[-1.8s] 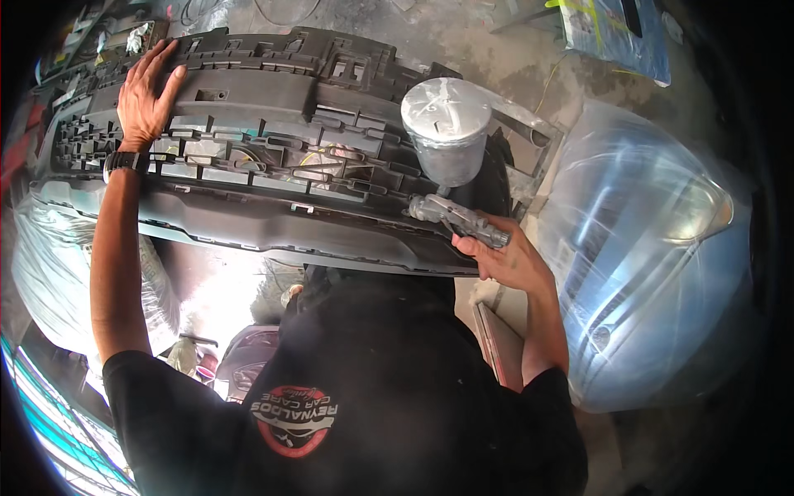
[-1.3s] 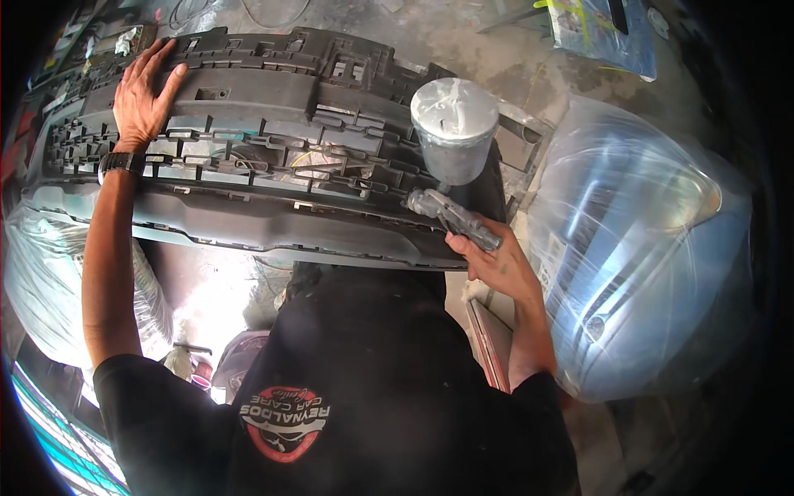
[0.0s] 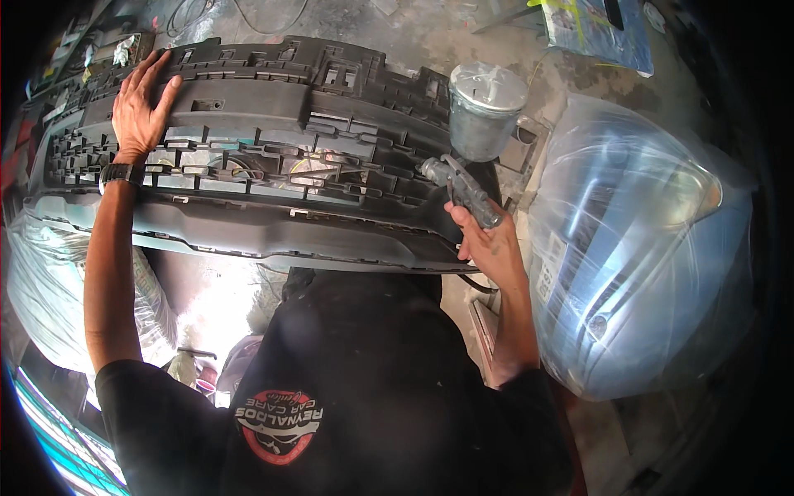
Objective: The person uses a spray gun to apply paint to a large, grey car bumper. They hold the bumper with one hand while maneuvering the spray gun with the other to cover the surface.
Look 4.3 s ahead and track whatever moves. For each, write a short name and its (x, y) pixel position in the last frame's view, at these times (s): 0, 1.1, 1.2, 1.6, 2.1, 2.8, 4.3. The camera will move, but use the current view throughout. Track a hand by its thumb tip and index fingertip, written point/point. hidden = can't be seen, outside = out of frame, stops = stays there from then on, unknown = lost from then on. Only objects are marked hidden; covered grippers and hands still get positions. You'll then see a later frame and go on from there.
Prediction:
metal spray gun with paint cup: (469, 167) (449, 162) (447, 160) (442, 159) (478, 178) (484, 175) (449, 185)
left hand: (177, 79)/(167, 50) (178, 78)/(167, 50) (178, 78)/(166, 50) (179, 78)/(167, 49) (175, 75)/(163, 50) outside unknown
right hand: (453, 207)/(454, 201) (433, 203)/(434, 194) (429, 202)/(431, 194) (427, 203)/(425, 193) (463, 219)/(460, 214) (467, 212)/(466, 218) (439, 230)/(441, 211)

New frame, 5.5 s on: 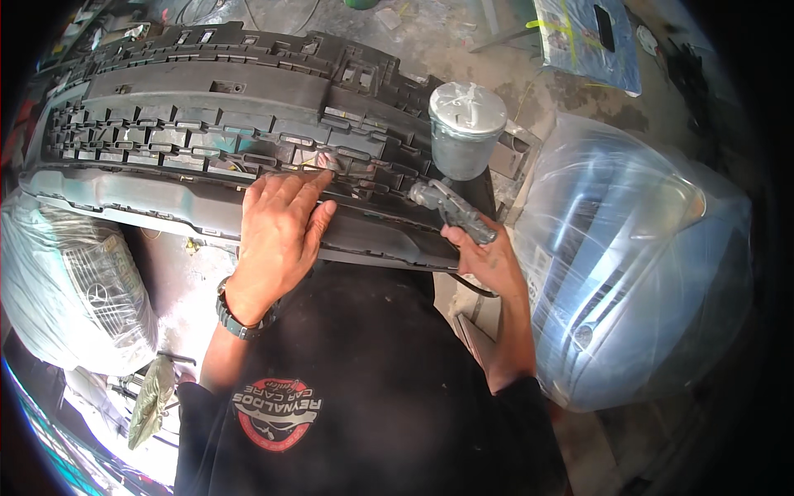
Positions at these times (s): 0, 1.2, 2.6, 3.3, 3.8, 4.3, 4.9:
metal spray gun with paint cup: (458, 185) (499, 196) (499, 213) (490, 228) (467, 204) (469, 198) (394, 190)
left hand: (328, 206)/(328, 173) (412, 198)/(426, 160) (414, 164)/(436, 182) (363, 137)/(419, 162) (339, 172)/(335, 167) (356, 183)/(344, 169) (284, 218)/(260, 170)
right hand: (446, 230)/(447, 216) (484, 225)/(473, 225) (475, 263)/(464, 241) (469, 275)/(461, 253) (458, 241)/(452, 228) (456, 237)/(452, 231) (389, 260)/(378, 234)

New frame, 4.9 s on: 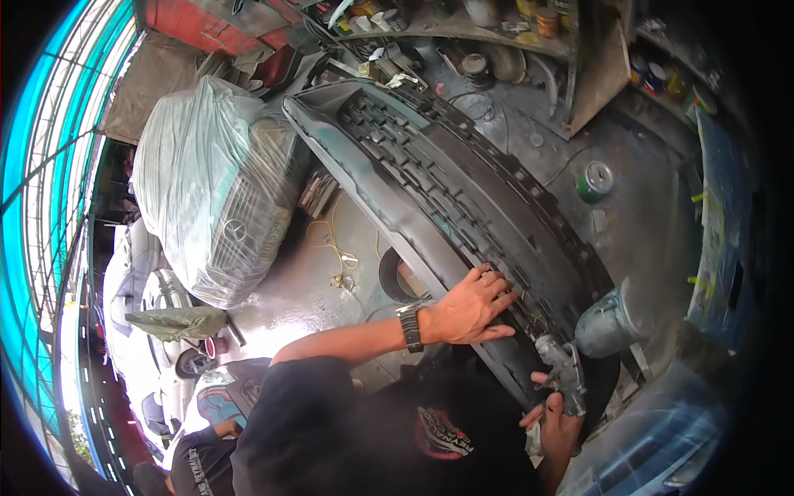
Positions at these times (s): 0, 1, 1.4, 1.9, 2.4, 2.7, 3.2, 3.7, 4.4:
metal spray gun with paint cup: (578, 355) (578, 382) (569, 427) (568, 441) (538, 338) (527, 291) (524, 267) (505, 237) (496, 209)
left hand: (507, 332)/(514, 294) (473, 279)/(483, 243) (458, 266)/(468, 222) (450, 235)/(436, 194) (473, 344)/(498, 312) (460, 312)/(482, 280) (413, 213)/(409, 183) (408, 195)/(411, 181) (403, 183)/(409, 179)
right hand: (555, 389)/(549, 375) (553, 415)/(545, 392) (546, 456)/(541, 435) (543, 462)/(541, 444) (512, 365)/(511, 356) (501, 315)/(502, 314) (500, 286)/(501, 292) (481, 259)/(485, 267) (469, 227)/(481, 244)

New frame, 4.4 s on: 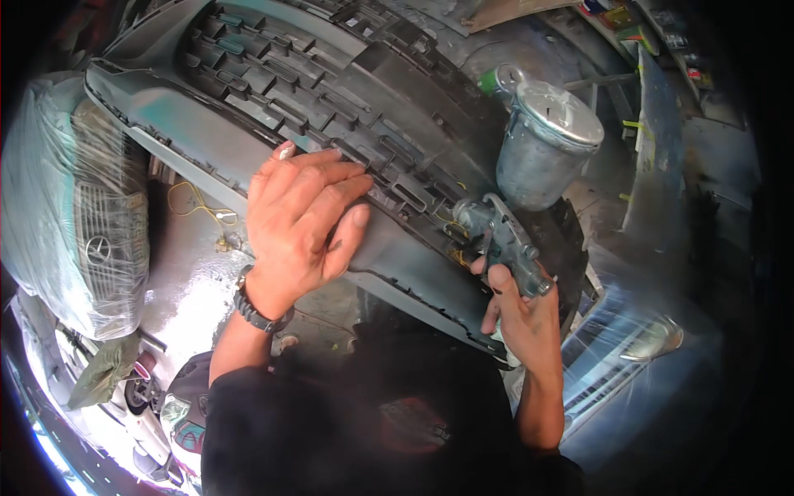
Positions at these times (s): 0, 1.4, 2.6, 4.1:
metal spray gun with paint cup: (515, 217) (499, 202) (500, 200) (517, 224)
right hand: (492, 263)/(486, 260) (476, 248)/(478, 242) (477, 244)/(477, 244) (494, 271)/(491, 262)

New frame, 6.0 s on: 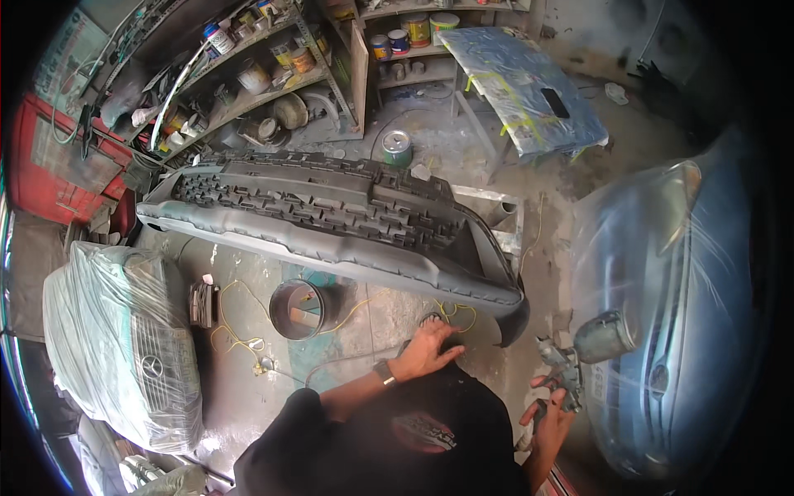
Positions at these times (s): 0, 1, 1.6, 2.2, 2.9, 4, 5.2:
metal spray gun with paint cup: (576, 360) (634, 335) (638, 344) (645, 319) (644, 290) (623, 239) (590, 272)
grey car bumper with grille: (335, 223) (335, 223) (335, 223) (329, 220) (321, 241) (327, 276) (380, 280)
white metal stand: (499, 217) (499, 217) (499, 217) (492, 212) (489, 236) (478, 267) (514, 276)
left hand: (459, 351)/(457, 328) (465, 325)/(480, 324) (539, 263)/(548, 268) (479, 252)/(481, 242) (484, 266)/(475, 272) (455, 325)/(461, 318) (579, 379)/(572, 362)
right hand: (564, 388)/(549, 381) (626, 360)/(616, 352) (635, 362)/(624, 357) (641, 340)/(632, 337) (641, 310)/(631, 309) (631, 259)/(621, 269) (609, 289)/(591, 302)

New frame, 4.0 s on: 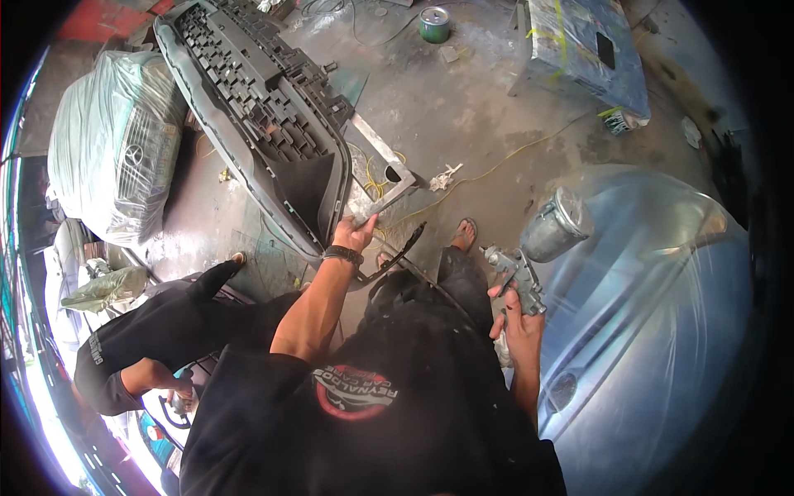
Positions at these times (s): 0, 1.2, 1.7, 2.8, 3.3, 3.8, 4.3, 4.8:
metal spray gun with paint cup: (527, 260) (413, 255) (369, 258) (359, 271) (346, 276) (350, 279) (358, 289) (353, 286)
grey car bumper with grille: (261, 124) (232, 146) stops
white metal stand: (382, 174) (351, 191) stops
left hand: (347, 215)/(359, 212) (359, 345)/(383, 325) (361, 278)/(318, 270) (378, 331)/(377, 326) (363, 329)/(361, 314) (351, 318)/(341, 295) (357, 282)/(308, 259) (360, 255)/(300, 240)
right hand: (512, 290)/(499, 289) (415, 292)/(407, 285) (368, 287)/(379, 284) (353, 293)/(360, 288) (341, 298)/(348, 301) (342, 303)/(352, 308) (346, 315)/(353, 313) (347, 317)/(355, 320)

